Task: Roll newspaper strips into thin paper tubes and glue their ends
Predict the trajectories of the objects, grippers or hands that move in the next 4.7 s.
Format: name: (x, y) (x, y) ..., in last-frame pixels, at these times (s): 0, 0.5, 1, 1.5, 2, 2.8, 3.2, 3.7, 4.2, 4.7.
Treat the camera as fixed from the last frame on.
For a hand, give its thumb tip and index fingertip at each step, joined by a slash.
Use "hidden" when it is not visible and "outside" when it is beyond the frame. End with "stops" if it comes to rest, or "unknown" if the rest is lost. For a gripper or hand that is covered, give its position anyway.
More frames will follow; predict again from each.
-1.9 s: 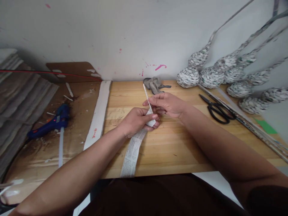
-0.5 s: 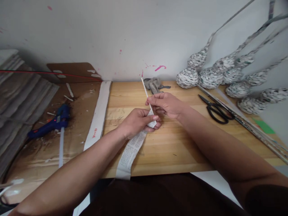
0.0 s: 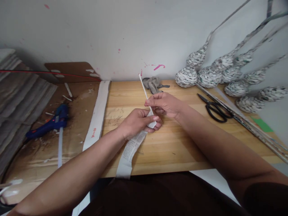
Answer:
right hand: (145, 101)/(148, 105) (145, 102)/(147, 106) (144, 103)/(149, 106) (144, 102)/(145, 106) (151, 93)/(152, 88) (145, 101)/(139, 105) (145, 100)/(143, 104) (144, 103)/(148, 105) (145, 100)/(147, 104) (145, 99)/(148, 104)

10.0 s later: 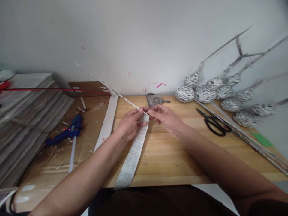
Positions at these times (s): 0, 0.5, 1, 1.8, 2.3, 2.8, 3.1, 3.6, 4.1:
left hand: (145, 109)/(149, 108) (147, 111)/(146, 110) (148, 112)/(146, 110) (148, 114)/(146, 110) (148, 112)/(146, 111) (147, 113)/(144, 112) (146, 113)/(143, 112) (147, 112)/(144, 111) (147, 113)/(145, 111)
right hand: (148, 110)/(151, 112) (144, 117)/(147, 119) (145, 113)/(149, 115) (146, 114)/(146, 114) (144, 118)/(145, 119) (144, 121)/(148, 123) (144, 122)/(149, 124) (145, 115)/(148, 117) (146, 115)/(148, 116)

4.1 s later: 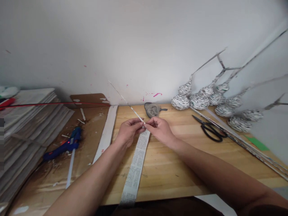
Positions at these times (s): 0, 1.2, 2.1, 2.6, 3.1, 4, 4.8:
left hand: (145, 123)/(144, 120) (147, 123)/(146, 123) (146, 120)/(145, 122) (143, 119)/(143, 121) stops
right hand: (145, 125)/(147, 126) (146, 124)/(146, 124) (147, 124)/(145, 121) (147, 125)/(142, 121) (147, 127)/(139, 121) (148, 126)/(140, 123) (144, 123)/(145, 127)

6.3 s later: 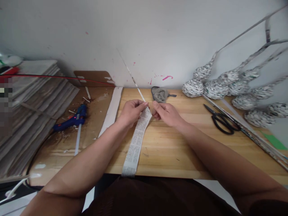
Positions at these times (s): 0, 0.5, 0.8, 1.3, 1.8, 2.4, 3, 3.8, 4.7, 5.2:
newspaper strip rolled into a thin tube: (147, 112) (148, 115) (153, 117) (156, 117) (152, 116) (148, 113) (148, 113) (155, 116) (156, 118) (151, 108)
left hand: (150, 102)/(147, 108) (153, 106)/(149, 111) (158, 112)/(156, 117) (162, 121)/(158, 119) (158, 112)/(153, 112) (153, 108)/(149, 109) (154, 107)/(149, 110) (161, 120)/(159, 119) (158, 126)/(156, 122) (105, 95)/(92, 90)
right hand: (151, 105)/(153, 115) (150, 110)/(155, 116) (155, 108)/(150, 109) (155, 112)/(157, 115) (153, 107)/(154, 109) (148, 115)/(154, 118) (149, 112)/(155, 119) (154, 108)/(152, 111) (155, 111)/(159, 112) (155, 101)/(158, 103)

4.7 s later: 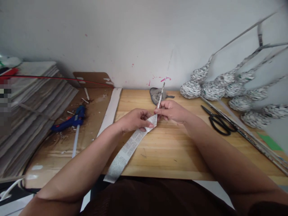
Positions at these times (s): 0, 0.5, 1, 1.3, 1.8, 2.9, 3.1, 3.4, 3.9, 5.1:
newspaper strip rolled into a thin tube: (154, 119) (149, 109) (147, 113) (145, 113) (147, 107) (134, 104) (136, 104) (136, 104) stops
left hand: (156, 127)/(154, 123) (103, 96)/(90, 91) (164, 98)/(165, 95) (164, 92)/(162, 90) (150, 117)/(150, 113) (139, 105)/(137, 108) (141, 106)/(138, 108) (142, 106)/(140, 108) (142, 106)/(139, 108) (138, 104)/(136, 107)
right hand: (153, 112)/(157, 112) (153, 102)/(156, 104) (146, 110)/(150, 110) (146, 109)/(150, 109) (151, 103)/(153, 103) (141, 114)/(142, 120) (145, 115)/(145, 112) (149, 112)/(150, 112) (148, 114)/(149, 114) (149, 112)/(150, 116)

